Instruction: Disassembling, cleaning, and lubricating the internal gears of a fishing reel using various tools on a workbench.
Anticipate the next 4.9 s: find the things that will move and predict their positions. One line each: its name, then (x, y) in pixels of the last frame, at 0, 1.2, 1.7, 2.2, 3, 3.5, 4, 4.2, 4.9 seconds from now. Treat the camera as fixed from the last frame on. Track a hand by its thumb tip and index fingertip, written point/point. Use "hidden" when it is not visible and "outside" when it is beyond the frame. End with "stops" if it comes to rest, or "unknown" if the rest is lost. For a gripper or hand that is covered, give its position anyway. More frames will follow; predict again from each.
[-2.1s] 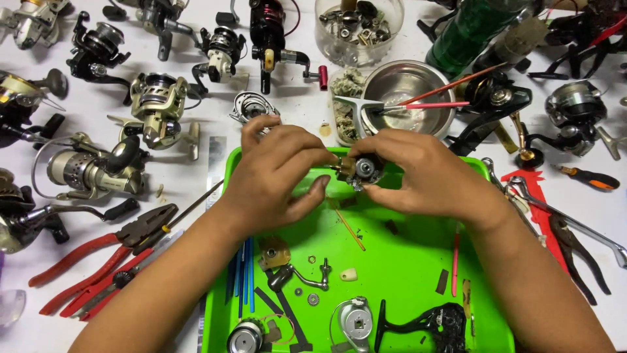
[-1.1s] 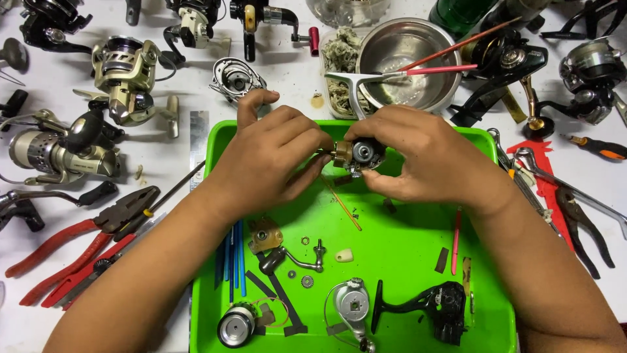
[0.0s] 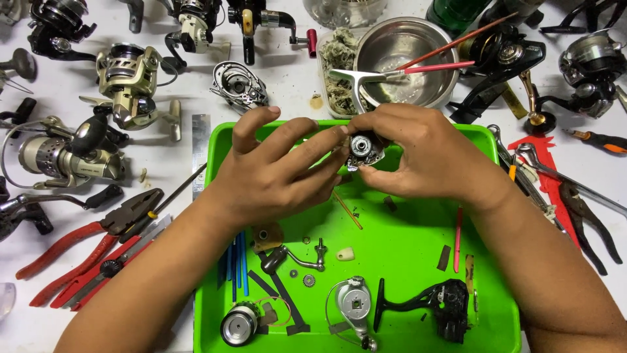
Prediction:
left hand: (337, 164)/(341, 149) (326, 145)/(320, 145) (325, 152)/(321, 143) (324, 148)/(322, 143) (325, 149)/(317, 147) (325, 154)/(321, 144) stops

